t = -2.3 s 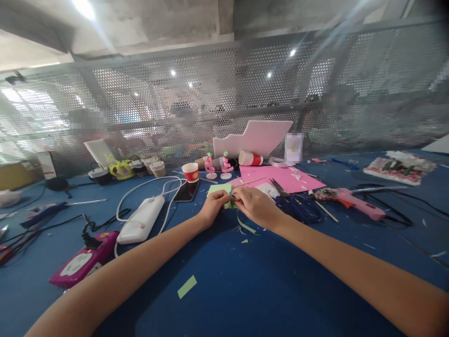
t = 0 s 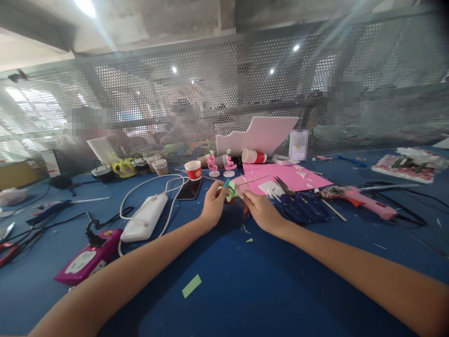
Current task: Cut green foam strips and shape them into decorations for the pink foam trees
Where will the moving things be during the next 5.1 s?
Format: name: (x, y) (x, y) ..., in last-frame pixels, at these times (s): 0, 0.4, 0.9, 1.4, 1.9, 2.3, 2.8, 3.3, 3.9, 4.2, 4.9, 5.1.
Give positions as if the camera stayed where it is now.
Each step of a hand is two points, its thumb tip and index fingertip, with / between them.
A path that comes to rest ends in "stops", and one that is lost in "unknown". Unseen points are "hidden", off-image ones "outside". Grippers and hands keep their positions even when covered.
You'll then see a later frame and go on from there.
long light green foam strip: (232, 190) (231, 192) (230, 192) (233, 189) (235, 195) (236, 190) (238, 192) (241, 208) (245, 230) (244, 229) (243, 219) (250, 234)
left hand: (231, 186)/(228, 190) (229, 185)/(226, 190) (228, 185)/(226, 190) (238, 195)/(232, 183) (244, 205)/(238, 186) (239, 196)/(235, 188) (235, 191)/(231, 186) (231, 189)/(227, 184) (246, 213)/(248, 198) (244, 203)/(243, 192) (246, 198)/(248, 193) (244, 194)/(245, 199)
right hand: (240, 197)/(242, 207) (238, 195)/(241, 211) (234, 200)/(235, 202) (241, 192)/(238, 194) (240, 192)/(240, 196) (244, 188)/(245, 193) (244, 191)/(245, 203) (234, 200)/(239, 211) (243, 200)/(250, 205) (244, 192)/(249, 198) stops

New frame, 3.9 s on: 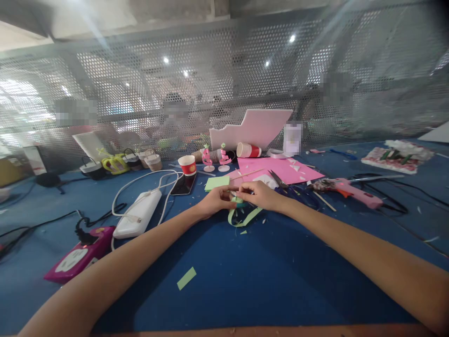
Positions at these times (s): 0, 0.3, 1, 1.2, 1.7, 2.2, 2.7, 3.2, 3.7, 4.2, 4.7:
long light green foam strip: (239, 224) (238, 222) (237, 213) (244, 227) (244, 219) (233, 218) (225, 219) (224, 214) (221, 216) stops
left hand: (240, 207)/(242, 192) (237, 197)/(237, 186) (239, 192)/(241, 187) (238, 188)/(239, 193) (246, 198)/(241, 190) (242, 196)/(239, 189) (242, 201)/(236, 182) (236, 190)/(236, 189) (240, 196)/(234, 189) (240, 199)/(242, 189) (240, 201)/(242, 189)
right hand: (236, 194)/(244, 199) (238, 186)/(243, 192) (241, 187)/(239, 191) (239, 188)/(240, 194) (241, 187)/(241, 192) (241, 185)/(239, 181) (238, 185)/(236, 179) (239, 186)/(237, 180) (237, 187)/(232, 181) stops

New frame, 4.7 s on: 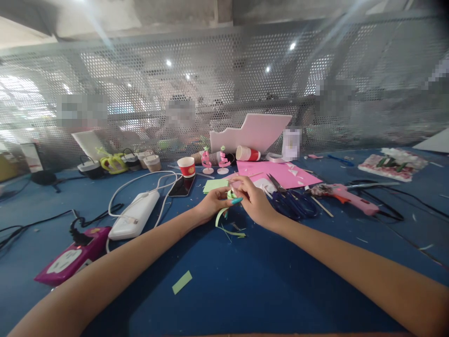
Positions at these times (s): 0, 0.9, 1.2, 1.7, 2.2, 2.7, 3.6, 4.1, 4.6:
left hand: (239, 204)/(240, 192) (236, 199)/(236, 191) (237, 203)/(234, 191) (237, 201)/(232, 191) (236, 202)/(232, 193) (239, 207)/(232, 196) (239, 201)/(234, 190) (239, 201)/(231, 196) (237, 202)/(231, 204)
right hand: (236, 192)/(230, 182) (239, 189)/(236, 182) (236, 190)/(235, 186) (238, 187)/(237, 187) (237, 187)/(241, 188) (234, 189)/(244, 201) (235, 189)/(236, 199) (235, 189)/(238, 198) (238, 189)/(239, 196)

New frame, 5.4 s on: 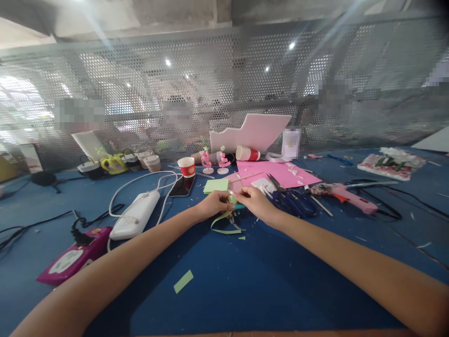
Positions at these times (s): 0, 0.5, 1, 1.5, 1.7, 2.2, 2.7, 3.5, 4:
long light green foam strip: (214, 222) (235, 223) (227, 225) (218, 225) (217, 224) stops
left hand: (240, 211)/(236, 205) (241, 214)/(238, 207) (241, 207)/(237, 199) (238, 204)/(237, 199) (237, 203)/(238, 199) (235, 200)/(237, 194) (236, 200)/(238, 195) (235, 205)/(238, 187) (235, 209)/(242, 186)

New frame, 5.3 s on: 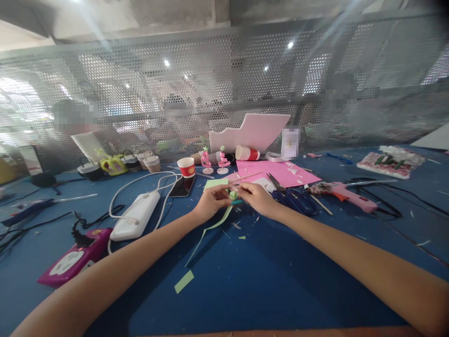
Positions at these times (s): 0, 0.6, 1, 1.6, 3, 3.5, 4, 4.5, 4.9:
long light green foam strip: (213, 227) (226, 236) (229, 239) (232, 231) (261, 218) (261, 218) (256, 219) (263, 228) (267, 228)
left hand: (236, 204)/(235, 188) (238, 209)/(238, 188) (237, 208)/(239, 191) (233, 197)/(231, 192) (226, 188)/(224, 188) (224, 186)/(223, 188) (226, 186)/(224, 188) (231, 190)/(230, 192) (231, 191)/(231, 193)
right hand: (233, 190)/(241, 199) (232, 195)/(242, 203) (234, 197)/(243, 203) (234, 189)/(240, 195) (228, 205)/(232, 210) (227, 206)/(233, 211) (226, 208)/(233, 208) (226, 201)/(234, 206) (227, 203)/(231, 207)

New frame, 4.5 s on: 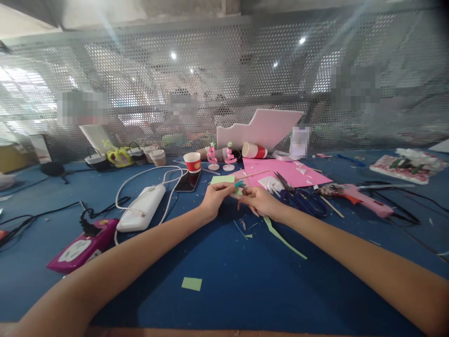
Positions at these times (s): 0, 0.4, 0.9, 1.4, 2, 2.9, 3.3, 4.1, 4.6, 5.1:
long light green foam strip: (270, 227) (275, 227) (275, 226) (268, 228) (270, 228) (272, 225) (273, 224) (277, 223) (279, 220) (274, 222)
left hand: (238, 187)/(237, 188) (239, 188)/(238, 189) (234, 181)/(240, 183) (241, 190)/(240, 185) (238, 185)/(238, 182) (240, 189)/(237, 184) (239, 187)/(238, 186) (240, 190)/(237, 188) (243, 200)/(243, 189) (241, 192)/(238, 190)
right hand: (233, 198)/(240, 203) (234, 199)/(237, 203) (237, 191)/(239, 204) (233, 197)/(239, 204) (236, 196)/(236, 204) (236, 197)/(236, 206) (238, 197)/(239, 206) (239, 199)/(239, 209) (241, 201)/(243, 212) (240, 200)/(242, 212)

